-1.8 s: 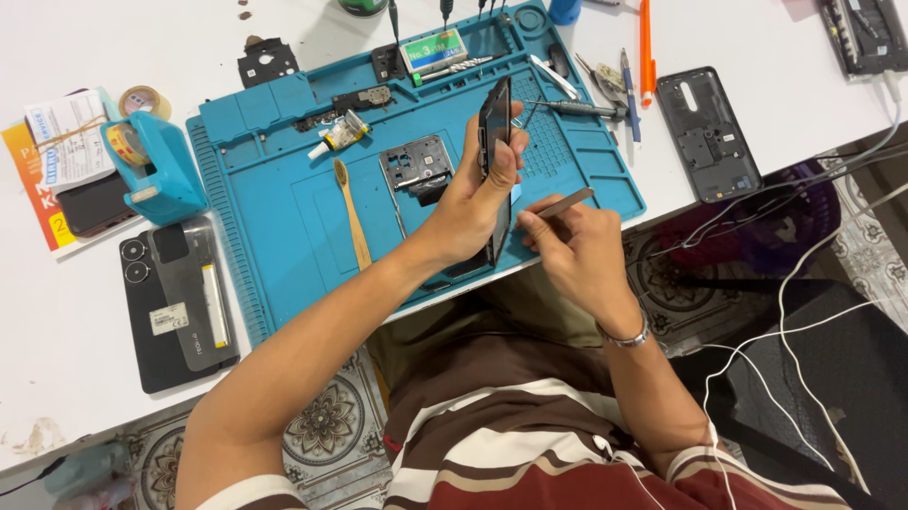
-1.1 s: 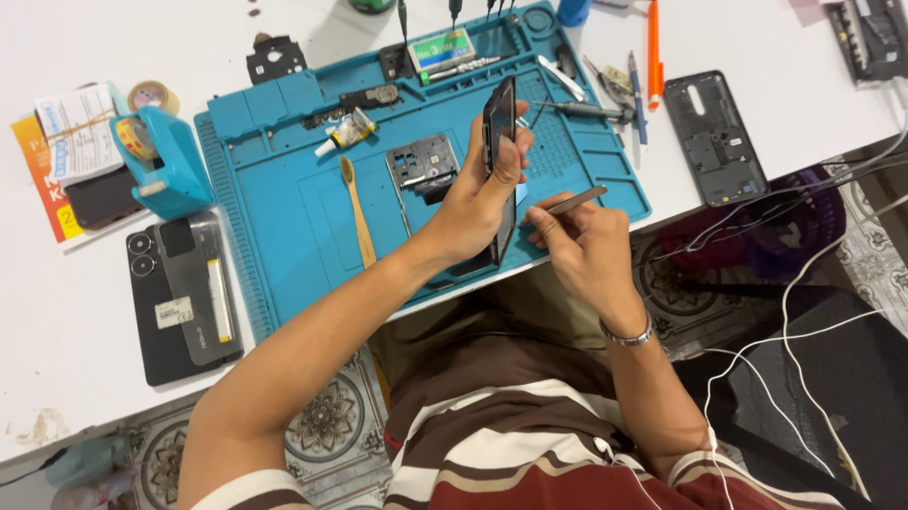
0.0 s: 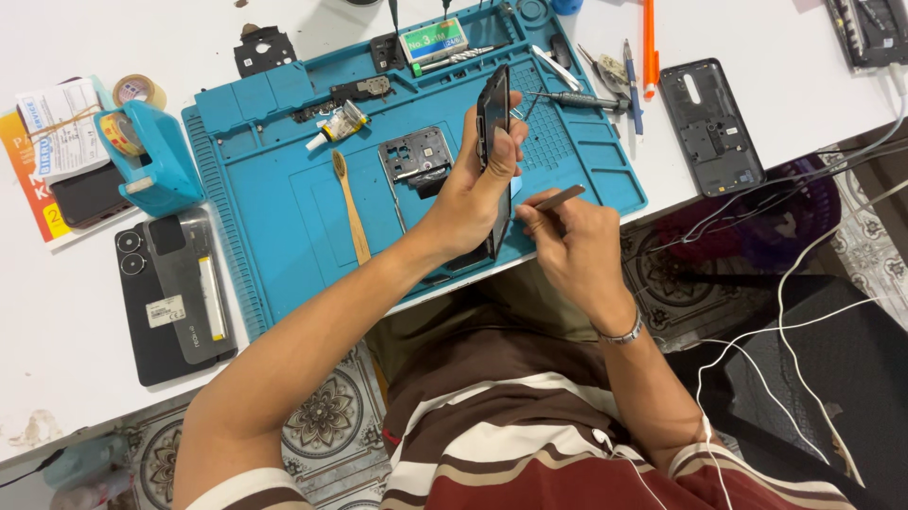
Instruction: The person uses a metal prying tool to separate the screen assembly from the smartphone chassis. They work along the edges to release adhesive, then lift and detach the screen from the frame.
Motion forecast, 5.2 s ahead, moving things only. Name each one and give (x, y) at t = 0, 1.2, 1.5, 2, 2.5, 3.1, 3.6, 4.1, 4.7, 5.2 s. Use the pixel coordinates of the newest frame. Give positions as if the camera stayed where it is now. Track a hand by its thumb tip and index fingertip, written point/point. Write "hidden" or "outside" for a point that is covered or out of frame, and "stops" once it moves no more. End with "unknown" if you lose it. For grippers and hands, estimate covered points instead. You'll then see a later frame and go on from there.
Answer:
right hand: (523, 208)/(524, 204) (526, 205)/(527, 203) (527, 206)/(527, 204) (523, 207)/(527, 205) (523, 207)/(524, 205) (519, 216)/(522, 212) (519, 223)/(518, 221) (517, 225)/(515, 224) (519, 223)/(517, 222) (525, 216)/(524, 216)

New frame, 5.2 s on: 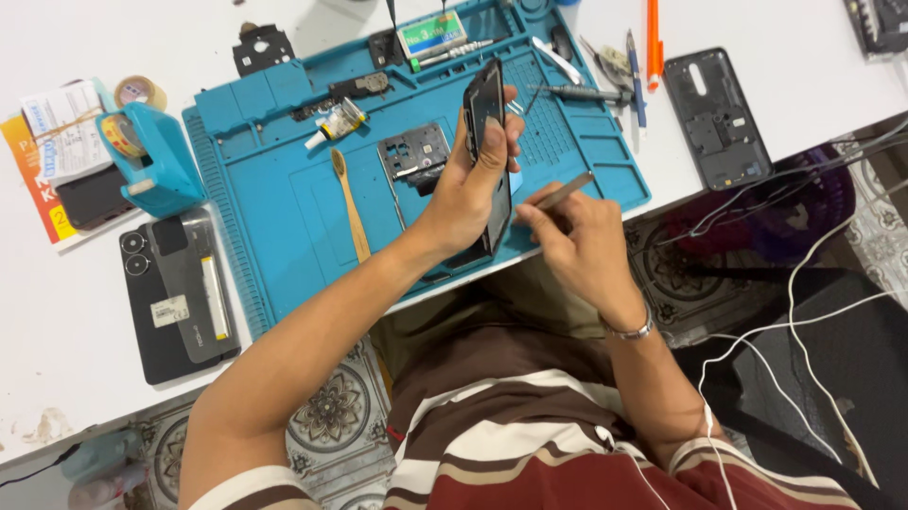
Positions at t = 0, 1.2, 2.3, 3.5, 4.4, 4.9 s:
left hand: (493, 132)/(518, 94) (488, 126)/(513, 92) (507, 131)/(514, 98) (514, 153)/(507, 124) (510, 153)/(504, 119) (504, 142)/(505, 115)
right hand: (522, 212)/(522, 213) (521, 205)/(528, 202) (522, 210)/(527, 216) (520, 215)/(530, 228) (520, 216)/(534, 229) (517, 215)/(527, 223)

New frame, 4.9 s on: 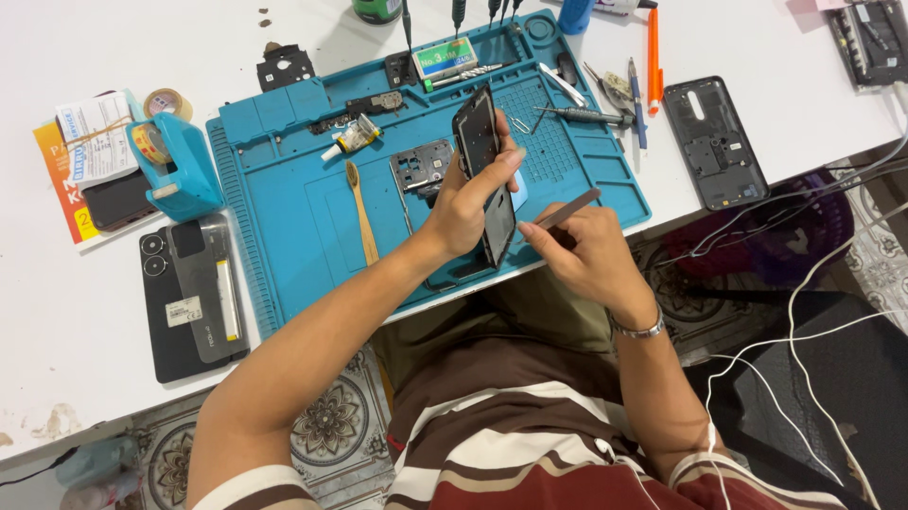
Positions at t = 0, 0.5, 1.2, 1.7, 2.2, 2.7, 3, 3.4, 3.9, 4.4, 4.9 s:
curved metal tweezers: (562, 214) (557, 224) (562, 211) (557, 172) (568, 128) (566, 193) (566, 194) (575, 195) (566, 197) stops
left hand: (512, 156)/(513, 131) (511, 158)/(517, 134) (501, 138)/(512, 121) (492, 136)/(517, 101) (490, 142)/(522, 104) (478, 135)/(512, 110) (469, 126)/(502, 111) (465, 123)/(494, 114) (464, 120)/(492, 113) (470, 122)/(491, 112) (480, 119)/(496, 115)
right hand: (523, 225)/(532, 234) (523, 233)/(533, 237) (525, 220)/(535, 221) (521, 184)/(529, 186) (524, 140)/(520, 138) (525, 191)/(530, 200) (525, 198)/(532, 211) (530, 197)/(537, 213) stops

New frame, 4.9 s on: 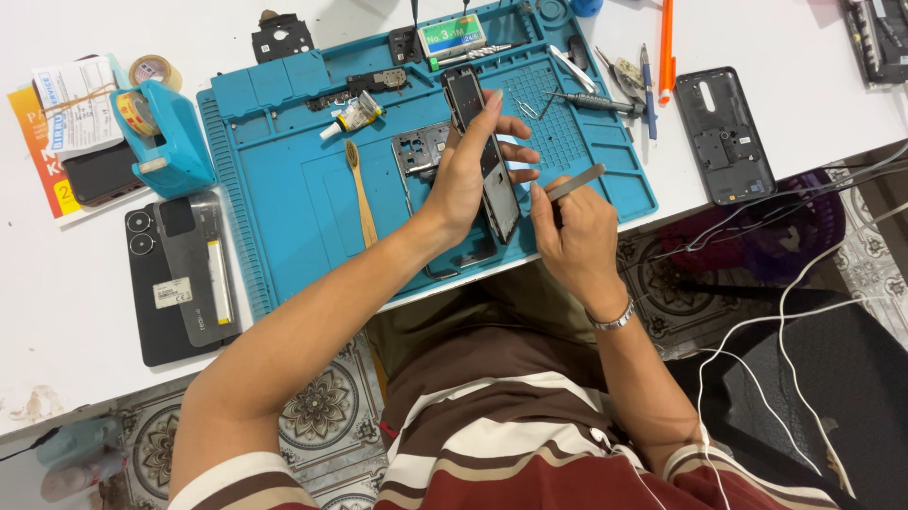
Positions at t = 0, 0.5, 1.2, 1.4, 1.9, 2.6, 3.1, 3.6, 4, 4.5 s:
black smartphone screen assembly: (484, 154) (484, 154) (484, 154) (485, 153) (497, 156) (508, 160) stops
curved metal tweezers: (570, 184) (569, 187) (568, 188) (569, 186) (549, 132) (578, 100) (586, 134) (579, 169) stops
left hand: (489, 100)/(505, 98) (493, 105)/(504, 98) (494, 104)/(504, 99) (494, 105)/(505, 100) (500, 119)/(531, 99) (498, 137)/(544, 100) (513, 153)/(544, 100) (532, 154)/(541, 92) stops
right hand: (533, 188)/(544, 207) (530, 190)/(540, 208) (530, 191)/(540, 208) (530, 188)/(539, 205) (524, 153)/(528, 166) (536, 116)/(529, 110) (545, 121)/(539, 112) (541, 142)/(539, 134) (542, 144)/(539, 138) (545, 143)/(535, 144)

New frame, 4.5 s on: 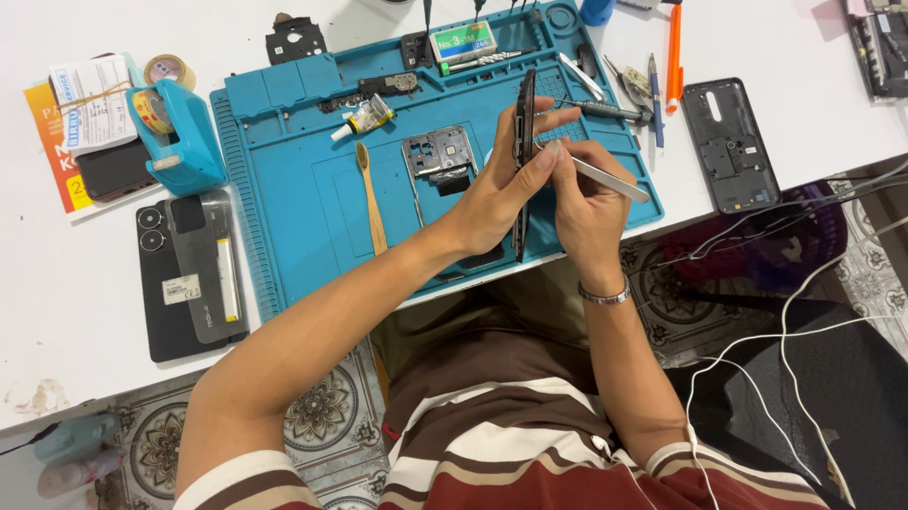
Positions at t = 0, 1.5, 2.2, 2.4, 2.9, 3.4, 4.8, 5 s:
curved metal tweezers: (593, 171) (587, 178) (585, 180) (582, 180) (591, 179) (604, 114) (582, 195) (583, 200)
left hand: (545, 155)/(550, 99) (508, 128)/(544, 112) (506, 124)/(543, 111) (502, 122)/(538, 108) (515, 138)/(553, 112) (529, 138)/(549, 95) (509, 137)/(543, 103) (510, 137)/(543, 104)
right hand: (557, 149)/(547, 150) (549, 155)/(539, 169) (547, 156)/(539, 168) (545, 157)/(536, 167) (551, 156)/(541, 159) (562, 84)/(555, 91) (542, 179)/(547, 199) (542, 190)/(548, 208)

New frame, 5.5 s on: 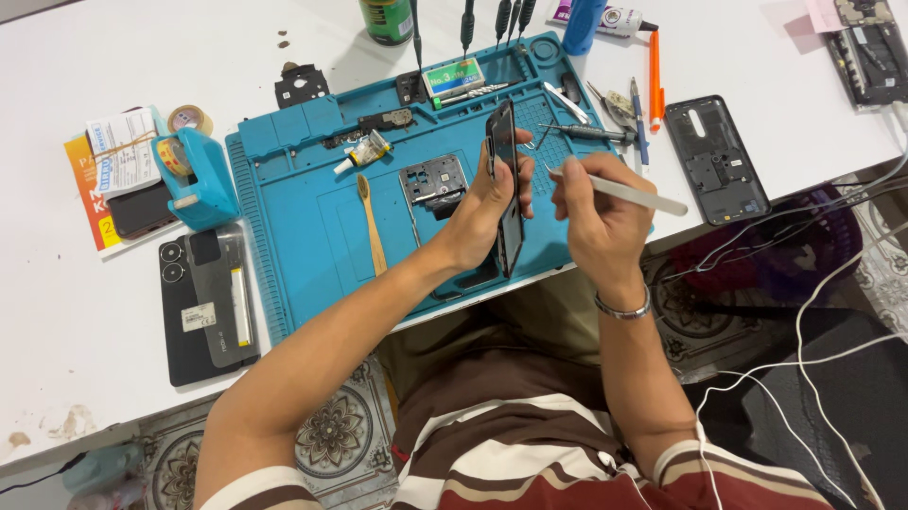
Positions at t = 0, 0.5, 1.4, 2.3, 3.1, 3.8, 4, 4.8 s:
black smartphone screen assembly: (506, 187) (485, 183) stops
curved metal tweezers: (617, 190) (569, 147) (524, 136) (478, 139) (470, 158) (469, 181) (468, 183) (490, 222)
left hand: (495, 166)/(531, 141) (438, 135)/(506, 145) (426, 133)/(497, 136) (432, 132)/(512, 134) (420, 141)/(521, 172) (435, 142)/(507, 172) (430, 135)/(505, 167) (432, 133)/(504, 165)
right hand: (571, 161)/(558, 180) (528, 115)/(528, 78) (530, 148)/(520, 116) (486, 153)/(486, 154) (479, 175)/(477, 159) (478, 194)/(470, 180) (476, 195)/(474, 189) (494, 231)/(492, 231)

